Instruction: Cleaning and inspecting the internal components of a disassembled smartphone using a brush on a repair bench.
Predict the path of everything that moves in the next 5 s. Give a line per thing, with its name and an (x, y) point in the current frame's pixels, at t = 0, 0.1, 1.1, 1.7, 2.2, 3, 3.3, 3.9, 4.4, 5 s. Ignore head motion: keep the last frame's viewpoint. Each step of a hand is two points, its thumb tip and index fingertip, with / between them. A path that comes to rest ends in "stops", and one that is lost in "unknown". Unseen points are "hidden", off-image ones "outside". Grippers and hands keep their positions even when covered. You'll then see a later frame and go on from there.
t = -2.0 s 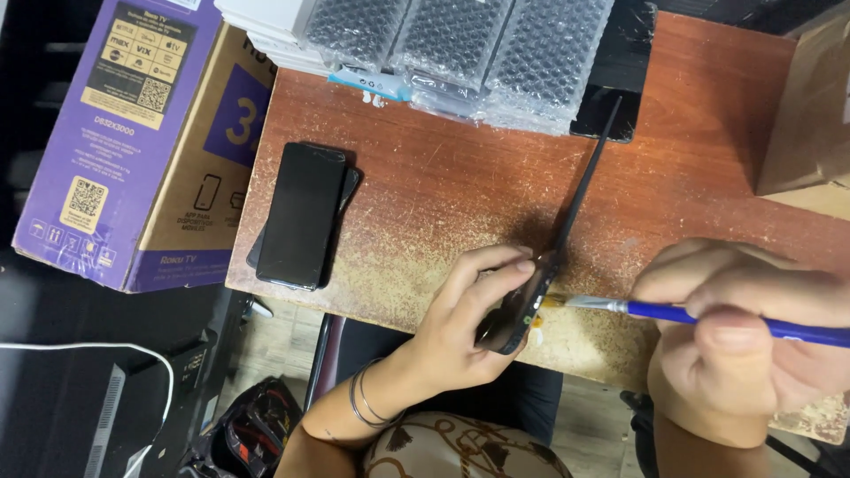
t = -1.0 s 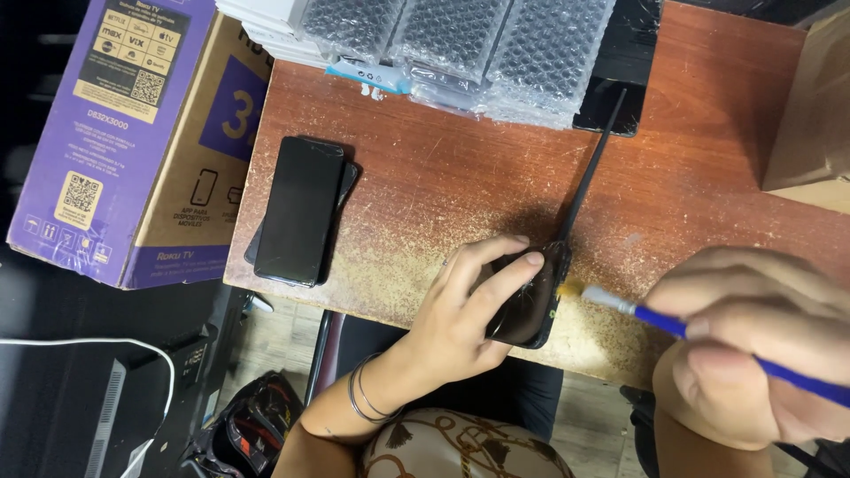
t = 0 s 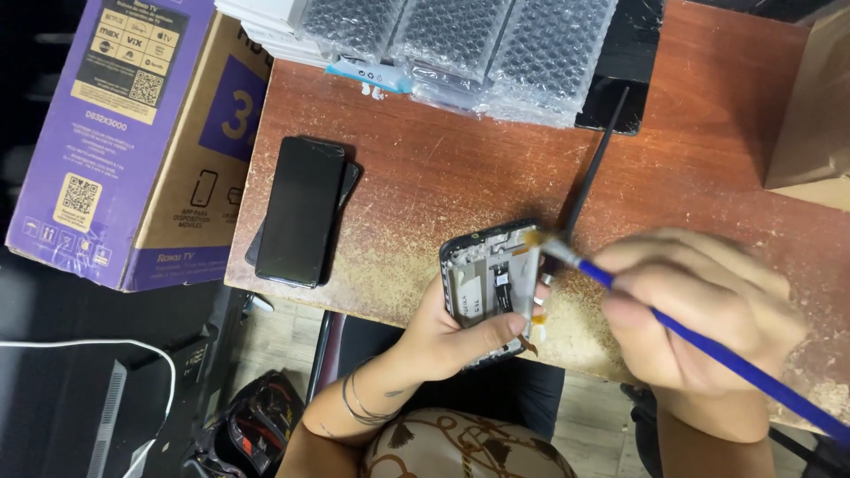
cracked phone screen assembly: (491, 289) (491, 290) (498, 287) (508, 306) (508, 307) (482, 281) (468, 264) (452, 266) (475, 276) (476, 271)
blue-handled brush: (691, 336) (698, 329) (683, 326) (670, 376) (649, 367) (586, 383) (614, 358) (605, 334) (615, 324) (643, 361)
left hand: (522, 322)/(535, 282) (521, 325)/(533, 274) (525, 331)/(513, 261) (462, 282)/(548, 295) (437, 263)/(517, 297) (421, 245)/(522, 247) (408, 245)/(507, 244) (395, 252)/(499, 233) (452, 264)/(509, 250) (440, 243)/(513, 241)
right hand: (613, 306)/(622, 287) (630, 291)/(641, 292) (615, 296)/(621, 287) (589, 351)/(566, 321) (548, 354)/(530, 336) (503, 371)/(487, 352) (531, 309)/(533, 322) (530, 296)/(526, 277) (550, 301)/(535, 275) (554, 351)/(544, 343)

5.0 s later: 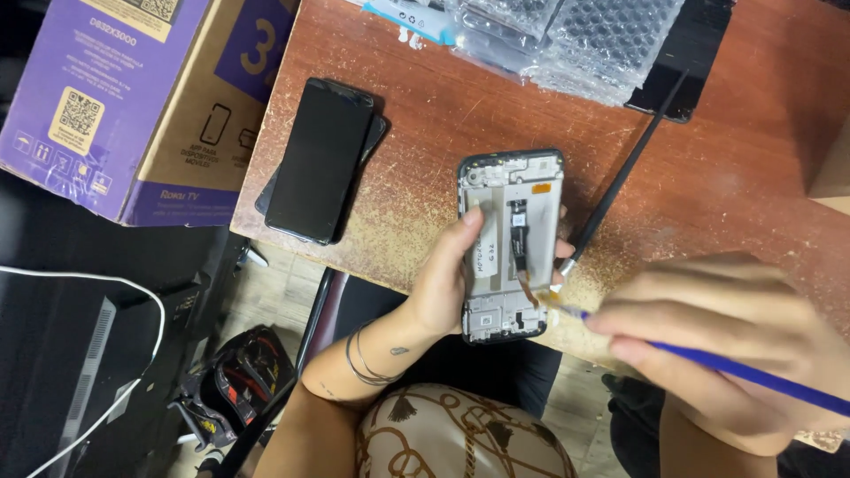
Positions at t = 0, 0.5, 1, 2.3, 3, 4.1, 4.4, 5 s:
cracked phone screen assembly: (510, 246) (491, 225) (446, 184) (425, 198) (406, 172) (443, 206) (474, 216) (482, 209)
blue-handled brush: (711, 360) (674, 363) (557, 386) (601, 400) (607, 351) (664, 360) (680, 291) (696, 276)
left hand: (477, 211)/(552, 219) (429, 195)/(535, 173) (341, 183)/(481, 110) (324, 234)/(459, 127) (315, 218)/(418, 107) (352, 235)/(448, 137) (386, 207)/(500, 139) (388, 200)/(498, 131)
right hand: (606, 339)/(593, 329) (577, 336)/(569, 311) (529, 385)/(522, 359) (555, 410)/(547, 367) (534, 328)/(525, 300) (590, 326)/(571, 293) (619, 290)/(589, 282) (649, 270)/(620, 258)

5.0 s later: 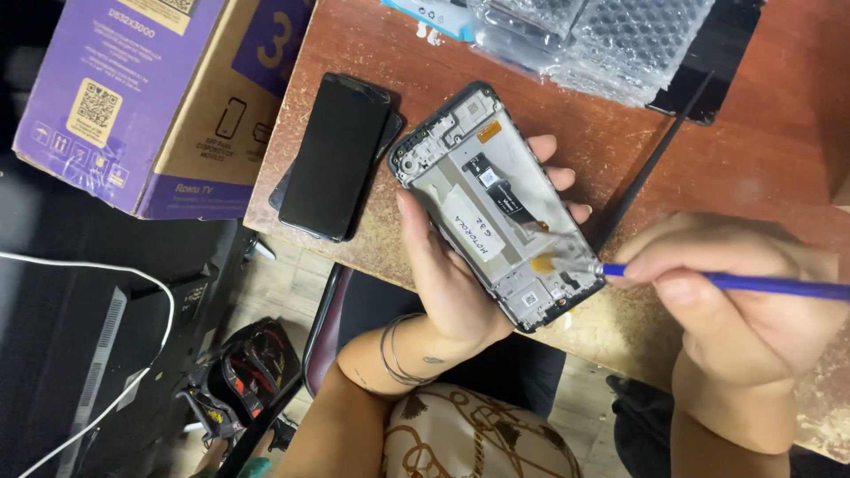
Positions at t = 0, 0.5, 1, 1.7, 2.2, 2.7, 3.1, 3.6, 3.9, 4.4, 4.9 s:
cracked phone screen assembly: (498, 207) (500, 210) (507, 211) (510, 212) (510, 210) (485, 203) (473, 202) (464, 198) stops
blue-handled brush: (717, 280) (714, 285) (714, 293) (711, 321) (711, 313) (714, 327) (734, 315) (728, 336) (732, 334) (737, 330) (695, 381)
left hand: (403, 195)/(516, 128) (408, 196)/(522, 129) (417, 196)/(533, 132) (421, 197)/(541, 138) (422, 196)/(538, 136) (399, 202)/(506, 134) (380, 205)/(481, 131) (372, 212)/(466, 128) (374, 214)/(467, 129) (374, 214)/(469, 128) (375, 206)/(475, 124)
right hand: (669, 273)/(638, 260) (669, 280)/(637, 265) (668, 288)/(639, 271) (657, 300)/(627, 289) (651, 291)/(629, 281) (656, 297)/(638, 284) (687, 291)/(667, 279) (663, 306)/(642, 291) (668, 302)/(643, 288) (676, 302)/(654, 286) (615, 359)/(597, 349)

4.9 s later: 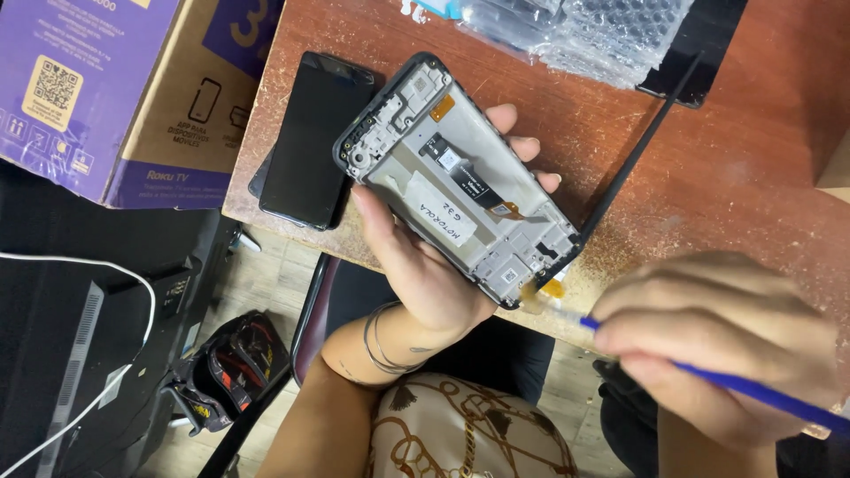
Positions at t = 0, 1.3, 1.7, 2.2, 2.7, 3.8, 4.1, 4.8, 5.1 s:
cracked phone screen assembly: (458, 182) (452, 174) (448, 175) (448, 178) (444, 178) (474, 214) (491, 206) (508, 204) (504, 206)
blue-handled brush: (697, 370) (661, 384) (653, 384) (651, 384) (671, 351) (666, 320) (648, 324) (536, 407) (651, 263)
left hand: (361, 193)/(466, 105) (356, 162)/(443, 91) (352, 167)/(441, 97) (353, 177)/(443, 98) (346, 182)/(443, 101) (442, 172)/(489, 98) (457, 140)/(588, 154) (494, 142)/(589, 148) (489, 143)/(581, 147)
right hand: (614, 350)/(595, 340) (585, 360)/(566, 342) (591, 373)/(567, 340) (581, 364)/(558, 333) (601, 325)/(578, 318) (607, 314)/(574, 285) (577, 304)/(554, 277) (477, 388)/(463, 363) (600, 225)/(596, 207)

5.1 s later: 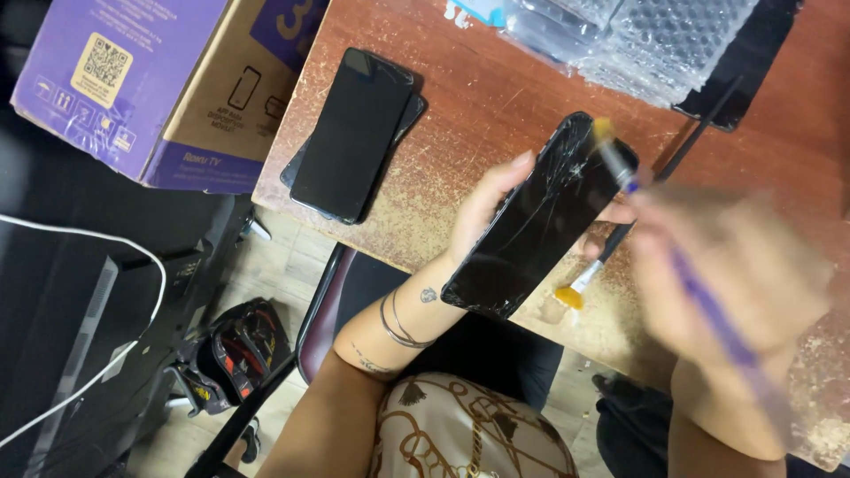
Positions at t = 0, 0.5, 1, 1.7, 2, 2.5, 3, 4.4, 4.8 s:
cracked phone screen assembly: (538, 215) (528, 211) (526, 222) (510, 200) (515, 208) (525, 208) (530, 215) (551, 234) (593, 232)
blue-handled brush: (691, 281) (691, 266) (730, 292) (641, 364) (681, 341) (595, 424) (579, 434) (823, 222) (735, 227)
left hand: (530, 152)/(621, 163) (524, 153)/(613, 165) (506, 163)/(599, 174) (480, 146)/(571, 149) (480, 149)/(588, 154) (498, 150)/(604, 158) (506, 156)/(608, 164) (538, 187)/(627, 190) (599, 294)/(595, 145)
right hand: (640, 240)/(636, 223) (638, 225)/(635, 193) (676, 255)/(662, 248) (584, 311)/(577, 289) (616, 308)/(603, 289) (549, 396)/(537, 377) (550, 403)/(530, 377) (783, 196)/(771, 163) (621, 304)/(674, 172)

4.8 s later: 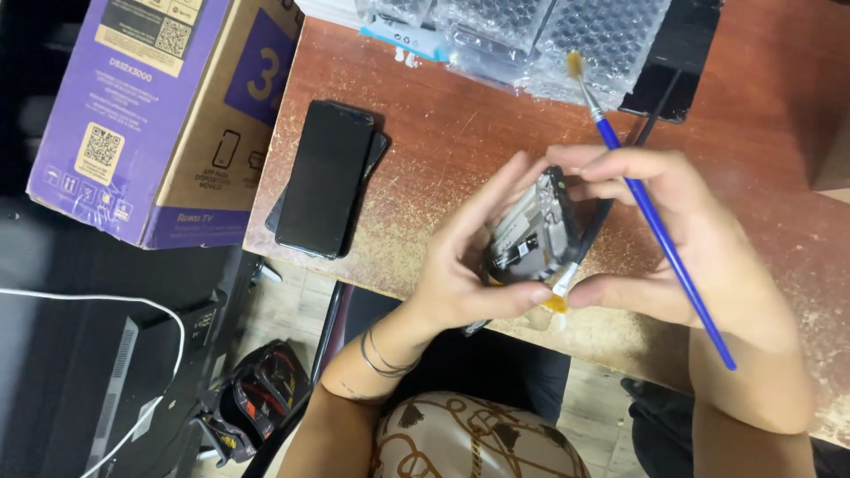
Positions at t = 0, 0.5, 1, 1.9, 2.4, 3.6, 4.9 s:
cracked phone screen assembly: (531, 236) (543, 238) (562, 215) (499, 231) (322, 181) (322, 175) (336, 179)
blue-handled brush: (651, 215) (662, 202) (671, 237) (461, 358) (494, 407) (520, 400) hidden
left hand: (547, 293)/(520, 158) (567, 303)/(514, 176) (529, 258)/(532, 220) (474, 234)/(440, 253) (299, 183)/(318, 164) (309, 173)/(290, 142) (624, 255)/(638, 178)
right hand: (569, 300)/(587, 174) (589, 304)/(624, 179) (576, 308)/(613, 275) (448, 361)/(440, 356) (469, 413)/(461, 399) (474, 381)/(499, 388) unknown

